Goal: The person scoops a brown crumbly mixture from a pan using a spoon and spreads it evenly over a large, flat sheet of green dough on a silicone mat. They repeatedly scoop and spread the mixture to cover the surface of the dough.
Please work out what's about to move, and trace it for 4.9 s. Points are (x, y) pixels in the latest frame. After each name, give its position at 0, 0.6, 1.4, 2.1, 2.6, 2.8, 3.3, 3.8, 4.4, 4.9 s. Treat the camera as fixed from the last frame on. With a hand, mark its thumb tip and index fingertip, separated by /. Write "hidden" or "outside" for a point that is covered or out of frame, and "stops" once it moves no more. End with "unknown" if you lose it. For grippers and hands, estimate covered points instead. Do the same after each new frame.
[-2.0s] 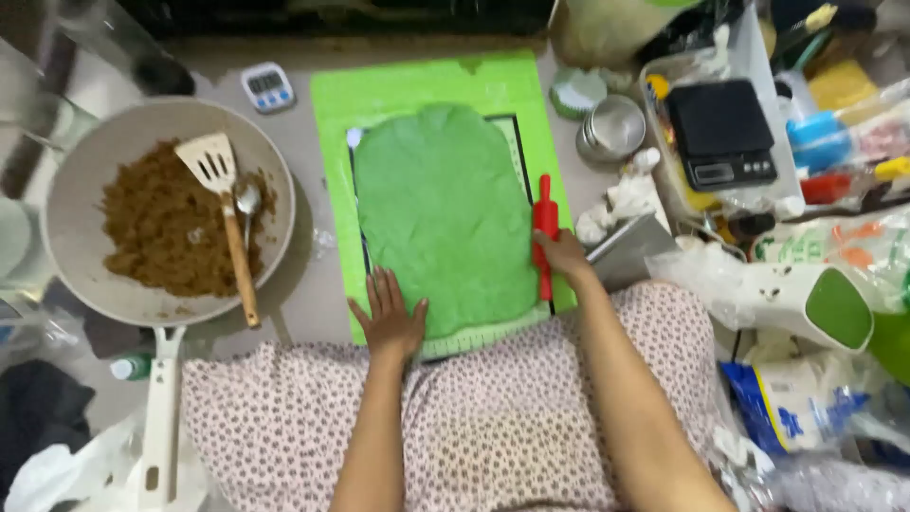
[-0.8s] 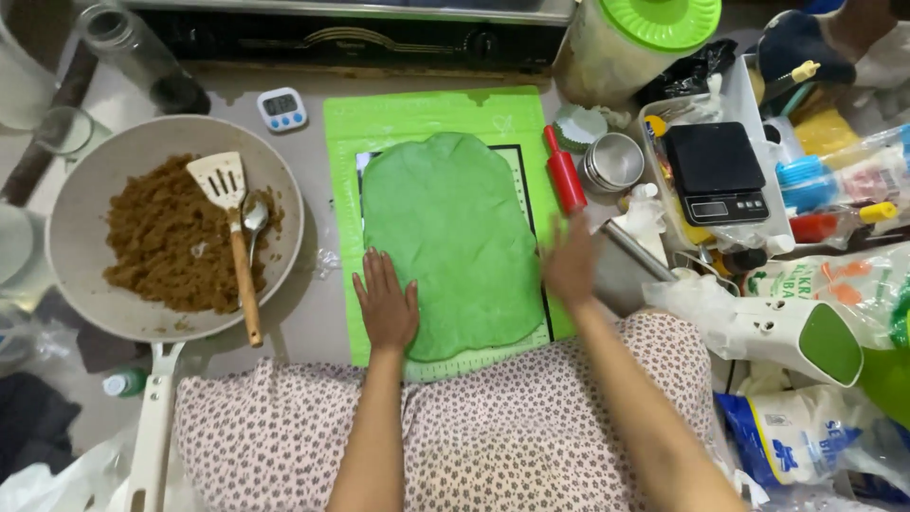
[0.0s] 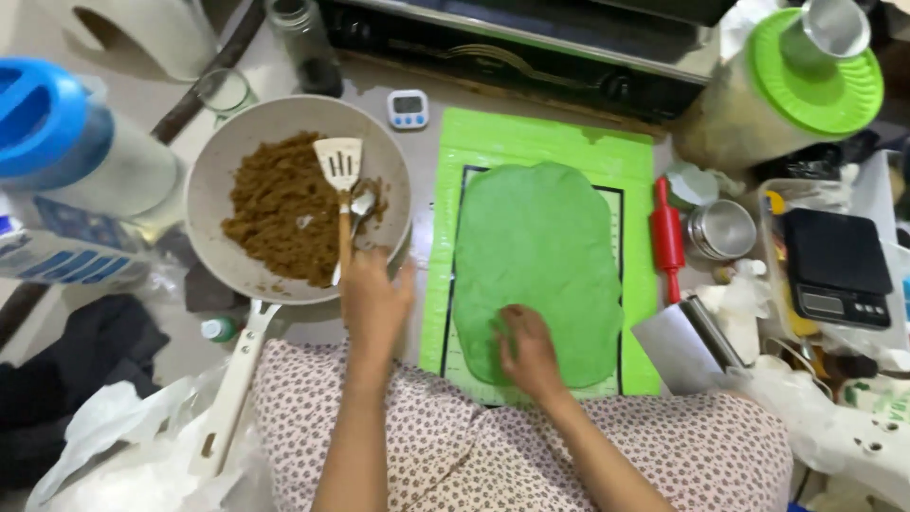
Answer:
slotted spatula with wooden handle: (344, 210) (322, 211) (337, 209) (277, 203) (283, 206) stops
metal spoon: (357, 218) (357, 218) (357, 218) (384, 179) (361, 222) (351, 226) (533, 232) (526, 223) (526, 229) (515, 224)
left hand: (415, 263)/(389, 253) (311, 282)/(295, 279) (310, 279)/(309, 278) (242, 277)/(237, 276) (260, 282)/(242, 273) (252, 272)/(236, 263) (461, 283)/(455, 263) (486, 281)/(468, 241) (483, 286)/(465, 250) (481, 287)/(465, 250)
right hand: (500, 337)/(501, 313) (367, 271)/(364, 262) (362, 226)/(368, 228) (402, 200)/(400, 195) (369, 227)/(367, 222) (361, 229)/(357, 222) (541, 243)/(539, 236) (542, 242)/(533, 232) (549, 256)/(537, 242) (530, 240)/(526, 234)

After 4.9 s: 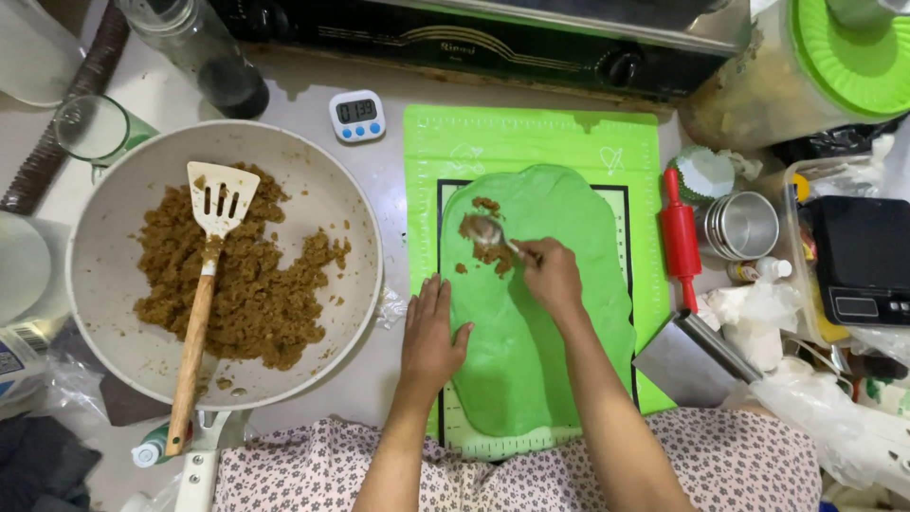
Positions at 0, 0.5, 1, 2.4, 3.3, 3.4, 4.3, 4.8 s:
metal spoon: (502, 239) (508, 221) (493, 233) (501, 276) (531, 268) (513, 278) (408, 227) (285, 258)
left hand: (473, 329)/(448, 284) (469, 329)/(446, 285) (468, 330)/(447, 285) (461, 326)/(446, 292) (430, 318)/(432, 285) (431, 316)/(431, 285) (417, 328)/(417, 321) (273, 337)/(175, 343)
right hand: (522, 257)/(516, 250) (521, 240)/(512, 235) (511, 246)/(499, 241) (525, 293)/(511, 288) (551, 284)/(537, 278) (533, 297)/(519, 290) (448, 263)/(428, 238) (314, 273)/(302, 257)

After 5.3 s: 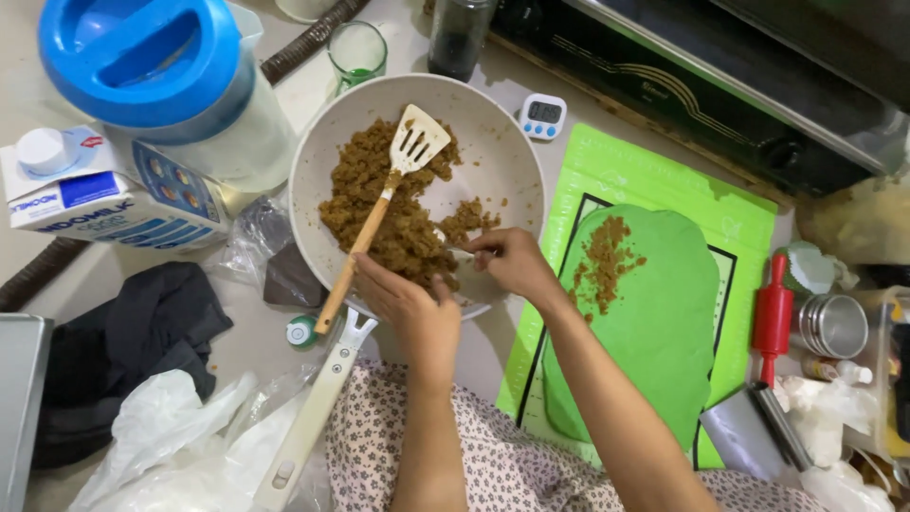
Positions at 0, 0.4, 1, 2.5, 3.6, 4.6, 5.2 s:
metal spoon: (452, 250) (600, 266) (618, 265) (617, 238) (654, 246) (649, 258) (668, 253)
left hand: (434, 277)/(357, 251) (476, 279)/(433, 236) (561, 295)/(573, 274) (567, 358)/(553, 326) (570, 328)/(559, 306) stops
right hand: (479, 257)/(464, 248) (626, 289)/(619, 275) (633, 290)/(632, 285) (630, 260)/(623, 252) (667, 282)/(655, 261) (667, 294)/(656, 274) (678, 282)/(668, 268)

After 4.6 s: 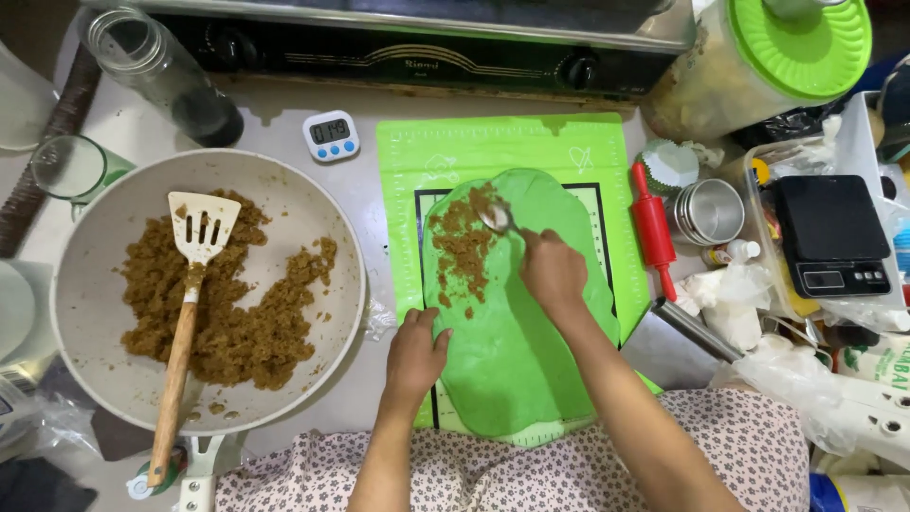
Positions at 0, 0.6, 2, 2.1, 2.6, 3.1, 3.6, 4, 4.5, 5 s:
metal spoon: (506, 225) (525, 211) (541, 211) (537, 223) (517, 236) (524, 250) (525, 239) (545, 240) (523, 238) (506, 324)
right hand: (534, 254)/(521, 236) (544, 236)/(532, 225) (562, 235)/(548, 224) (557, 254)/(545, 237) (538, 278)/(531, 247) (536, 299)/(532, 266) (532, 285)/(530, 250) (564, 263)/(550, 250) (550, 253)/(533, 245) (546, 338)/(522, 332)

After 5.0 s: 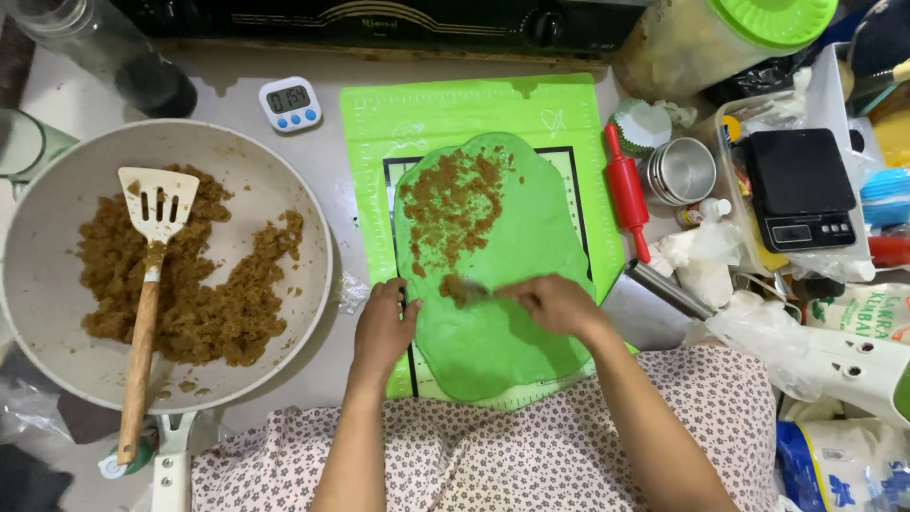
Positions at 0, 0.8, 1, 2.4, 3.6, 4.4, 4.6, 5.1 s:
metal spoon: (481, 292) (459, 303) (442, 234) (478, 288) (476, 263) (307, 243) (290, 224) (253, 295)
left hand: (419, 303)/(406, 286) (408, 301)/(397, 282) (407, 303)/(394, 280) (403, 303)/(398, 279) (406, 308)/(401, 286) (365, 347)/(352, 352) (367, 346)/(360, 350) (378, 343)/(364, 349)
right hand: (520, 304)/(497, 299) (497, 307)/(479, 305) (471, 259)/(450, 253) (506, 314)/(481, 301) (506, 286)/(484, 274) (349, 271)/(333, 254) (323, 246)/(324, 240) (276, 306)/(261, 297)

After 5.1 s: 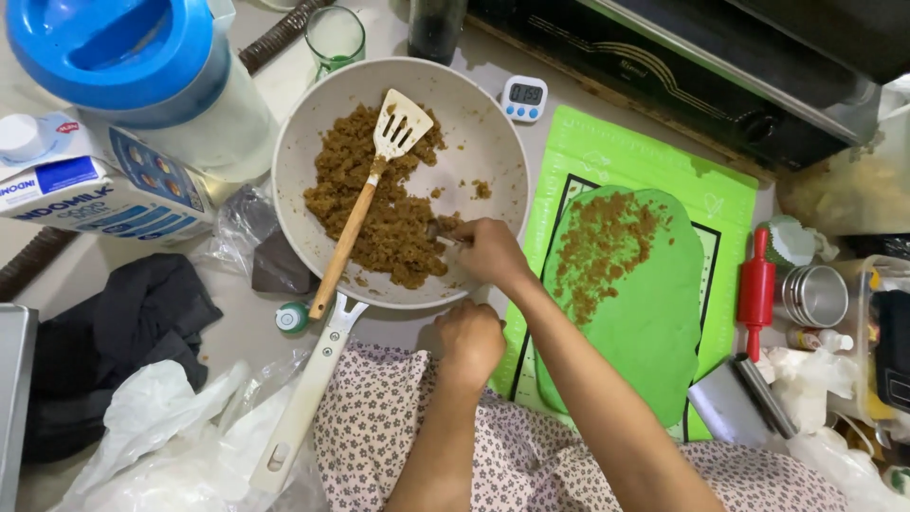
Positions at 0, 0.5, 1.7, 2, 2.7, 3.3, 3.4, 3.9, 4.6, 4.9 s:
metal spoon: (446, 235) (539, 245) (584, 332) (620, 346) (577, 348) (575, 355) (584, 379) (578, 392) (597, 371) (585, 379)
left hand: (501, 325)/(484, 325) (505, 329)/(489, 319) (537, 367)/(525, 349) (532, 367)/(525, 350) (537, 369)/(532, 347) (527, 361)/(525, 344) stops
right hand: (464, 251)/(447, 239) (576, 276)/(559, 256) (610, 356)/(594, 353) (646, 374)/(634, 365) (602, 371)/(591, 369) (606, 381)/(592, 376) (619, 402)/(607, 397) (609, 422)/(593, 412) (625, 390)/(608, 385) (612, 397)/(593, 390)

